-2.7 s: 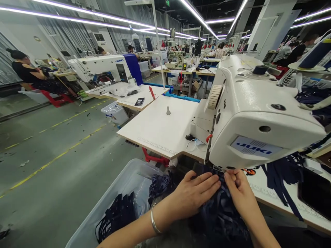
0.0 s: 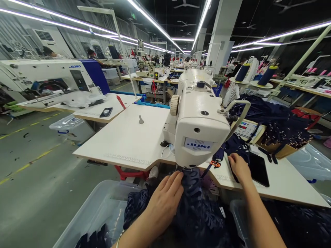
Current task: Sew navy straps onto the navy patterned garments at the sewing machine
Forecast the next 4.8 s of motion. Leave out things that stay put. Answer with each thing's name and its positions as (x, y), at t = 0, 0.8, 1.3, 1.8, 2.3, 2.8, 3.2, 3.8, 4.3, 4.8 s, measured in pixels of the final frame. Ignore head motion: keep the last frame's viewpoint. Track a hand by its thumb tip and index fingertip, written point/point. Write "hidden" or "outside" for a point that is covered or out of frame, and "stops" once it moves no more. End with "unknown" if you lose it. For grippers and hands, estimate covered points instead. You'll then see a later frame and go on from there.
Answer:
navy patterned garment: (195, 207) (199, 211) (193, 214) (196, 214) (196, 210) (197, 214) (197, 213) (199, 209) (199, 210) (201, 211)
navy strap: (234, 172) (204, 177) (200, 173) (210, 179) (208, 173) (205, 171) (204, 170) (200, 173) (195, 176) (190, 174)
left hand: (175, 192)/(184, 185) (189, 197)/(192, 191) (185, 198)/(193, 188) (189, 195)/(193, 189) (182, 195)/(190, 188) (185, 201)/(189, 195) (185, 199)/(190, 194) (185, 198)/(190, 191) (186, 196)/(193, 187) (192, 195)/(193, 178)
right hand: (229, 155)/(231, 157) (215, 163)/(214, 171) (207, 161)/(205, 165) (196, 179)/(193, 176) (197, 176)/(195, 176) (193, 177)/(193, 178) (191, 174)/(193, 177) (190, 175)/(194, 181) (196, 169)/(195, 172) (192, 165)/(187, 163)

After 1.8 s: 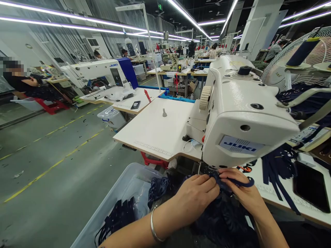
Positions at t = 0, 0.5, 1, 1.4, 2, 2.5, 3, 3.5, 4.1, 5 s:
navy strap: (241, 183) (238, 176) (234, 172) (232, 171) (228, 173) (221, 175) (215, 172) (215, 172) (213, 170) (215, 173)
left hand: (215, 194)/(219, 189) (206, 192)/(216, 187) (209, 198)/(214, 193) (210, 196)/(215, 193) (209, 195)/(215, 190) (211, 194)/(219, 187) (218, 194)/(219, 178) (219, 192)/(219, 175) (220, 190)/(218, 174) (222, 193)/(218, 177)
right hand: (223, 179)/(219, 175) (224, 176)/(221, 176) (219, 176)/(218, 177) (217, 173)/(218, 176) (216, 173)/(220, 180) (222, 168)/(221, 171) (218, 163)/(212, 160) (215, 161)/(210, 156) (210, 160)/(209, 156) (218, 161)/(212, 158)

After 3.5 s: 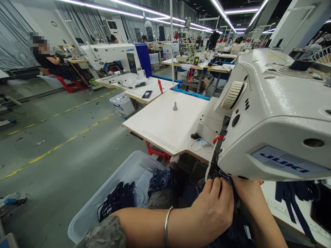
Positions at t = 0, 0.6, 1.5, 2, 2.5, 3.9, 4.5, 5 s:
navy patterned garment: (235, 229) (234, 229) (233, 224) (233, 225) (231, 215) (214, 220) (215, 233) (217, 242)
navy strap: (224, 178) (223, 176) (225, 179) (225, 177) (225, 177) (329, 225) (229, 206) (221, 203)
left hand: (228, 200)/(230, 182) (230, 199)/(229, 181) (231, 202)/(229, 184) (232, 201)/(228, 183) (232, 200)/(228, 184) (164, 160)/(163, 159) (215, 202)/(217, 203) (212, 209)/(214, 214)
right hand: (226, 166)/(221, 160) (220, 164)/(219, 159) (229, 167)/(222, 162) (229, 165)/(223, 156) (226, 165)/(220, 155) (326, 224)/(298, 217) (226, 208)/(221, 200) (224, 211)/(218, 205)

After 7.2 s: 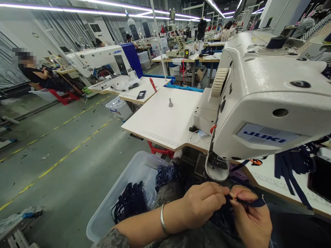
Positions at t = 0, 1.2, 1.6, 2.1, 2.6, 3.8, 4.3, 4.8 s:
navy patterned garment: (223, 220) (224, 205) (224, 202) (225, 207) (226, 205) (217, 205) (229, 202) (183, 181)
navy strap: (251, 202) (229, 165) (225, 166) (225, 167) (226, 167) (224, 167) (220, 167) (163, 140)
left hand: (221, 203)/(228, 205) (216, 189)/(223, 180) (215, 184)/(225, 177) (222, 182)/(223, 167) (223, 181)/(223, 166) (222, 181)/(221, 165) (215, 183)/(218, 179) (146, 154)/(146, 156)
right hand: (231, 197)/(238, 202) (222, 167)/(225, 165) (227, 163)/(227, 163) (226, 156)/(222, 155) (226, 154)/(222, 151) unknown

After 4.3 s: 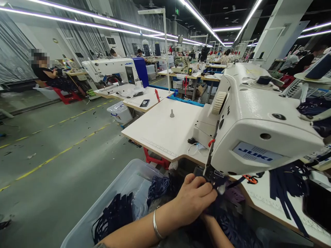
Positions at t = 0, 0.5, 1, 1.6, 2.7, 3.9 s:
navy patterned garment: (225, 220) (180, 195) (218, 217) (220, 225) (220, 218) (226, 220)
navy strap: (217, 182) (163, 149) hidden hidden hidden hidden
left hand: (212, 199)/(215, 195) (146, 162)/(146, 164) (205, 207)/(202, 206) (208, 219)/(207, 214) (213, 193)/(221, 187) (213, 187)/(218, 179)

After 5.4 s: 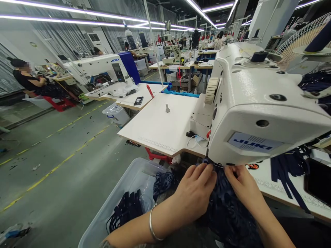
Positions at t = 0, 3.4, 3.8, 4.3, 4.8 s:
navy strap: hidden (305, 189) (261, 178) (243, 172) (244, 181)
navy patterned garment: hidden hidden (226, 223) (223, 213) (229, 219)
right hand: (225, 166)/(227, 170) (316, 179)/(315, 182) (264, 169)/(251, 166) (233, 175)/(229, 170) (244, 192)/(239, 201)

